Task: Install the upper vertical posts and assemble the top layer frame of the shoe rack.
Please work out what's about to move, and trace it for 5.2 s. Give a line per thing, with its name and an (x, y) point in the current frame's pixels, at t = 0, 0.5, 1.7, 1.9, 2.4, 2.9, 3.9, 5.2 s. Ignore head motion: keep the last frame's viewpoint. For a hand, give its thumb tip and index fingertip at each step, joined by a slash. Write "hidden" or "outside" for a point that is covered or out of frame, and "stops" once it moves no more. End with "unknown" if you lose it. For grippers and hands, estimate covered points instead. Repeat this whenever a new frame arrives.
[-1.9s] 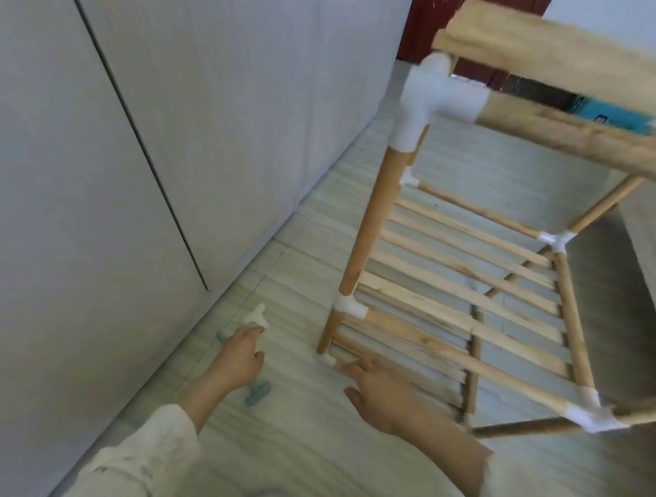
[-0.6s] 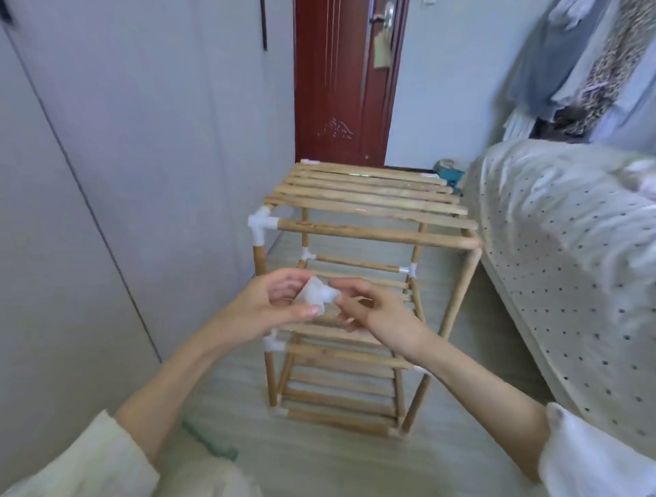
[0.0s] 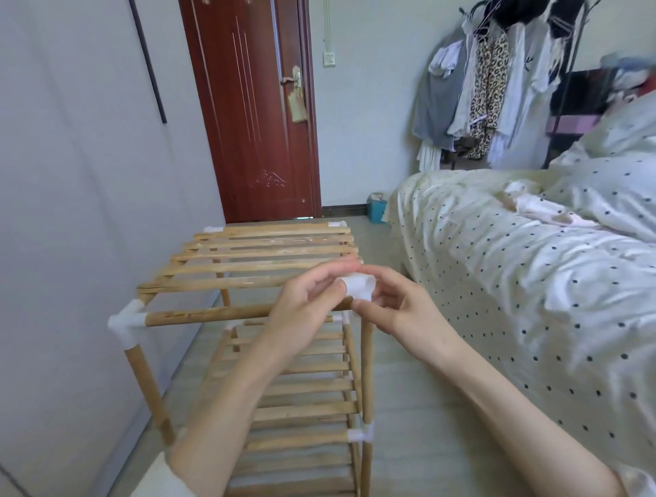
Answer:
white plastic corner connector: (358, 286) (402, 279) (384, 289) (381, 300) (380, 302) (370, 300) (361, 309) (355, 320)
left hand: (346, 282)/(368, 265) (358, 309)/(359, 289) (358, 312)/(358, 305) (359, 312)/(357, 306) (357, 309)/(360, 298) (357, 311)/(358, 289) (334, 320)/(337, 315) (334, 319)/(329, 322)
right hand: (351, 301)/(345, 269) (388, 292)/(388, 287) (374, 303)/(379, 301) (372, 314)/(388, 315) (368, 318)/(389, 318) (370, 307)/(371, 312) (379, 274)/(369, 308) (378, 249)/(347, 261)

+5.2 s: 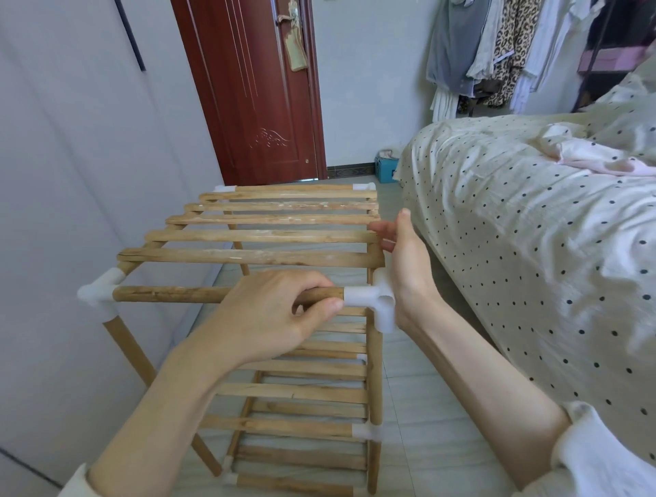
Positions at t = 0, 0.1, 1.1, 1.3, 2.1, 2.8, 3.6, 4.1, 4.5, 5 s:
white plastic corner connector: (375, 298) (373, 296) (363, 274) (362, 282) (284, 296) (176, 307) (175, 311) (187, 307) (169, 313) (178, 311)
wooden slatted shoe rack: (277, 343) (277, 343) (289, 339) (287, 342) (278, 341) (289, 349) (285, 350) (283, 353) (289, 357) (276, 356)
left hand: (351, 300)/(344, 303) (378, 306)/(365, 292) (393, 299)/(343, 291) (389, 307)/(348, 297) (298, 307)/(285, 296) (202, 321)/(190, 297) (201, 320)/(188, 295) (179, 308)/(188, 285) (186, 311)/(200, 285) (195, 311)/(210, 284)
right hand: (402, 209)/(363, 226) (408, 228)/(378, 235) (366, 318)/(356, 331) (364, 320)/(350, 327) (288, 364)/(285, 368) (239, 291)/(212, 311) (253, 281)/(224, 300) (245, 285)/(219, 303) (254, 287)/(233, 305) (257, 284)/(234, 301)

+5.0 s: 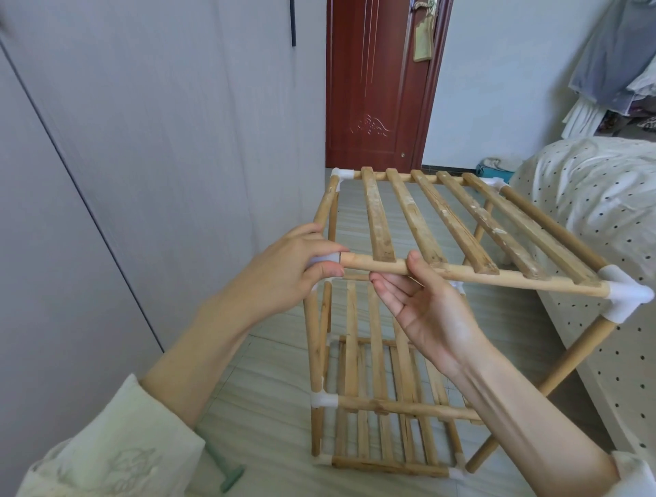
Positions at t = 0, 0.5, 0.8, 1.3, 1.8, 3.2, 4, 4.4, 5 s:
white plastic corner connector: (326, 259) (331, 260) (343, 263) (328, 268) (324, 288) (296, 277) (391, 312) (449, 314) (556, 317)
wooden slatted shoe rack: (422, 320) (426, 323) (429, 324) (429, 323) (427, 321) (409, 332) (410, 321) (390, 314) (395, 319)
left hand: (343, 263)/(353, 245) (347, 263)/(357, 237) (362, 265)/(371, 241) (330, 196)/(338, 188) (333, 237)/(330, 230) (327, 232)/(324, 217) (435, 278)/(438, 249) (352, 230)/(345, 230) (359, 213)/(368, 202)
right hand: (403, 254)/(393, 262) (402, 258)/(395, 262) (401, 260)/(381, 264) (474, 234)/(412, 251) (431, 259)/(424, 261) (583, 259)/(572, 285) (585, 227)/(575, 234) (421, 252)/(442, 237) (505, 242)/(491, 225)

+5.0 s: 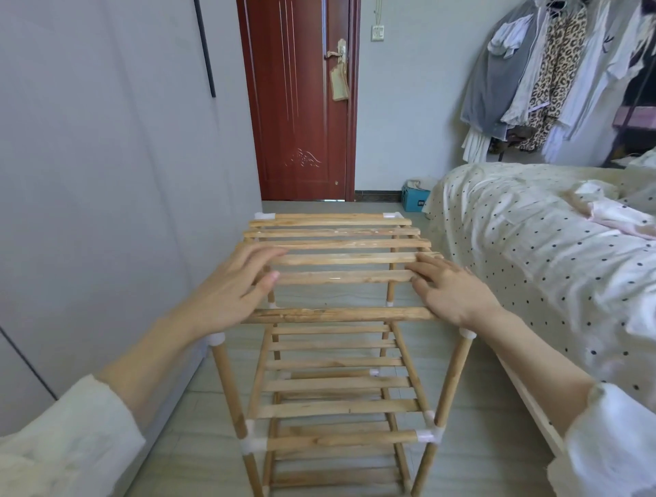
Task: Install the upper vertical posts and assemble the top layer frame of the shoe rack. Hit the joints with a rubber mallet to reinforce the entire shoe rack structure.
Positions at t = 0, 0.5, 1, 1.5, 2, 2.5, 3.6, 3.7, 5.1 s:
white plastic corner connector: (466, 328) (471, 292) (432, 233) (391, 217) (384, 205) stops
wooden slatted shoe rack: (336, 354) (348, 352) (321, 351) (329, 354) (328, 329) stops
small teal mallet: outside outside outside outside outside outside (210, 474) (220, 443) (476, 255)
left hand: (279, 270)/(291, 253) (274, 263)/(274, 250) (325, 303)/(341, 278) (240, 272)/(250, 272) (238, 269)/(236, 252) (223, 363)/(227, 335) (201, 467)/(205, 456) (194, 434)/(205, 418) (327, 304)/(344, 246)
right hand: (412, 273)/(401, 258) (392, 285)/(393, 264) (419, 280)/(418, 269) (414, 263)/(400, 247) (351, 305)/(353, 270) (331, 314)/(307, 273) (299, 407)/(297, 370) (276, 425)/(280, 381) (496, 274)/(492, 291)

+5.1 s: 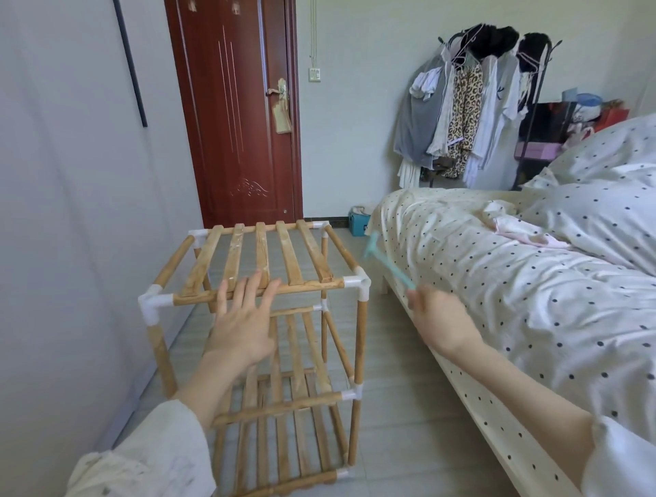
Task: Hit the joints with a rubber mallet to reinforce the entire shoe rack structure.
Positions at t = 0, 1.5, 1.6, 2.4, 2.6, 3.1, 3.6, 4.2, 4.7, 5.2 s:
white plastic corner connector: (320, 225) (320, 225) (320, 225) (299, 224) (260, 224) (226, 232) (206, 240) (206, 240) (206, 240) (199, 240)
wooden slatted shoe rack: (272, 354) (272, 354) (272, 354) (279, 361) (263, 359) (274, 365) (286, 369) (286, 369) (286, 369) (287, 376)
small teal mallet: (390, 264) (447, 225) (385, 286) (303, 250) (320, 236) (390, 256) (432, 291) (429, 308) (443, 281) (341, 298)
left hand: (262, 328)/(277, 268) (261, 327)/(279, 267) (260, 330)/(279, 268) (211, 341)/(200, 330) (278, 324)/(279, 315) (317, 307)/(319, 301) (348, 304)/(351, 292) (349, 302)/(348, 298) (339, 313)/(347, 291) (201, 307)/(207, 296)
right hand: (416, 283)/(416, 299) (426, 278)/(419, 301) (403, 305)/(402, 325) (316, 282)/(305, 301) (331, 265)/(321, 275) (409, 279)/(394, 293) (449, 299)/(452, 323) (454, 319)/(456, 341) (452, 312)/(457, 335) (342, 315)/(330, 327)

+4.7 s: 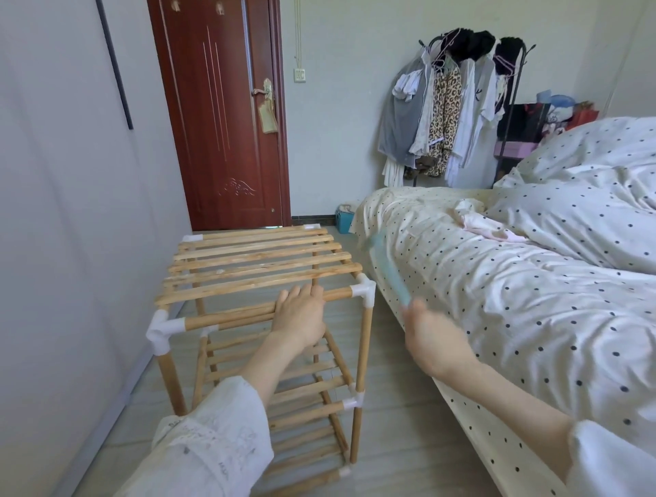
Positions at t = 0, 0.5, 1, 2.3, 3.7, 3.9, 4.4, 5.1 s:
white plastic corner connector: (192, 239) (187, 240) (153, 269) (180, 290) (261, 318) (269, 314) (340, 300) (343, 299)
wooden slatted shoe rack: (269, 354) (269, 361) (271, 350) (282, 341) (275, 340) (271, 343) (266, 348) (263, 348)
small teal mallet: (391, 270) (315, 282) (377, 259) (392, 287) (372, 251) (359, 265) (390, 218) (432, 232)
left hand: (316, 303)/(323, 283) (189, 300)/(195, 290) (297, 323)/(313, 295) (288, 319)/(305, 274) (260, 322)/(279, 294) (265, 312)/(268, 306) (288, 296)/(292, 286) (290, 294)/(293, 294)
right hand: (411, 299)/(415, 318) (317, 304)/(305, 315) (356, 281)/(348, 285) (421, 302)/(420, 324) (375, 277)/(362, 293) (371, 285)/(361, 294) (411, 232)/(402, 245) (410, 283)/(410, 303)

